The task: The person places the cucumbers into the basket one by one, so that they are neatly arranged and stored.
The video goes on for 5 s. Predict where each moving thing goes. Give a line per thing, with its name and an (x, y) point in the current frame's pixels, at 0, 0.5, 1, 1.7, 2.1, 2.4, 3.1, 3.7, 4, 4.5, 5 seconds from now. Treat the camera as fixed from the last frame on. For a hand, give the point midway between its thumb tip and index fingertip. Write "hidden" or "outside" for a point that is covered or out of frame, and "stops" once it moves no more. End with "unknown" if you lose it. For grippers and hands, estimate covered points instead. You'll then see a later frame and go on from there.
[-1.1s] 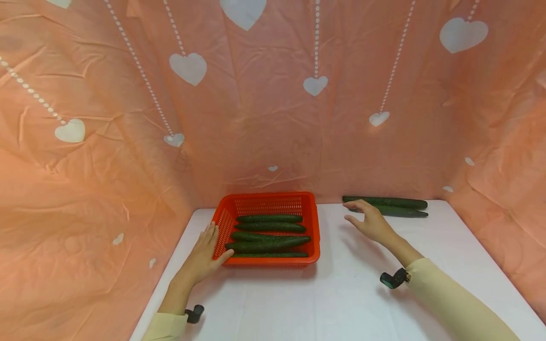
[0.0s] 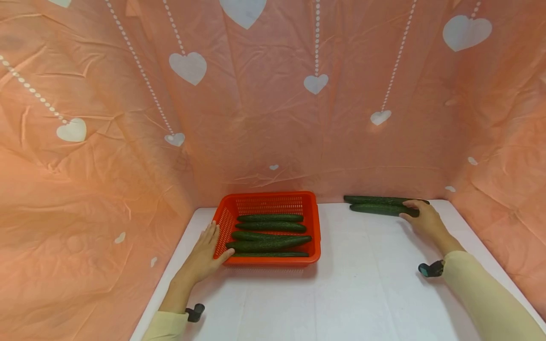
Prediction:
green cucumber: (388, 210) (387, 213) (386, 217) (374, 206) (357, 204) (339, 207) (296, 211) (270, 217) (265, 222) (269, 230) (269, 230)
right hand: (399, 209) (399, 214) (398, 218) (385, 210) (368, 207) (351, 208) (308, 213) (282, 218) (276, 219) (275, 218) (294, 208)

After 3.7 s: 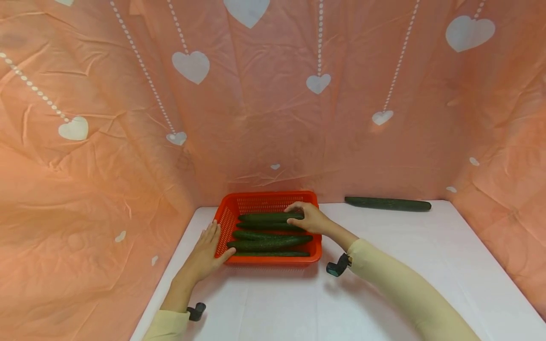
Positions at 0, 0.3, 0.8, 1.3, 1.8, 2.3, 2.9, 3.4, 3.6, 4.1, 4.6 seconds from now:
green cucumber: (271, 217) (266, 222) (270, 230) stops
right hand: (283, 218) (277, 220) (276, 218) (295, 208) (330, 201) (368, 201) (393, 202) (398, 205) (401, 204) (405, 211) (401, 211)

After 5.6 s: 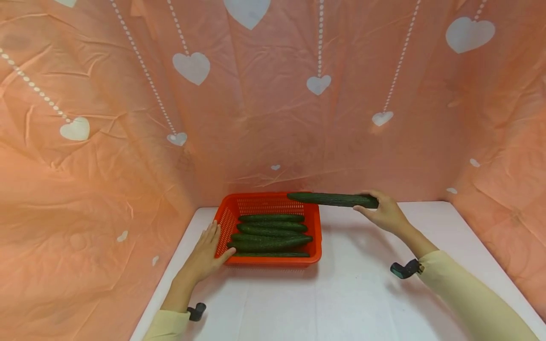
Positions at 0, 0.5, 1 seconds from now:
long dark green cucumber: (333, 199) (301, 200) (279, 206)
right hand: (353, 202) (321, 204) (297, 207)

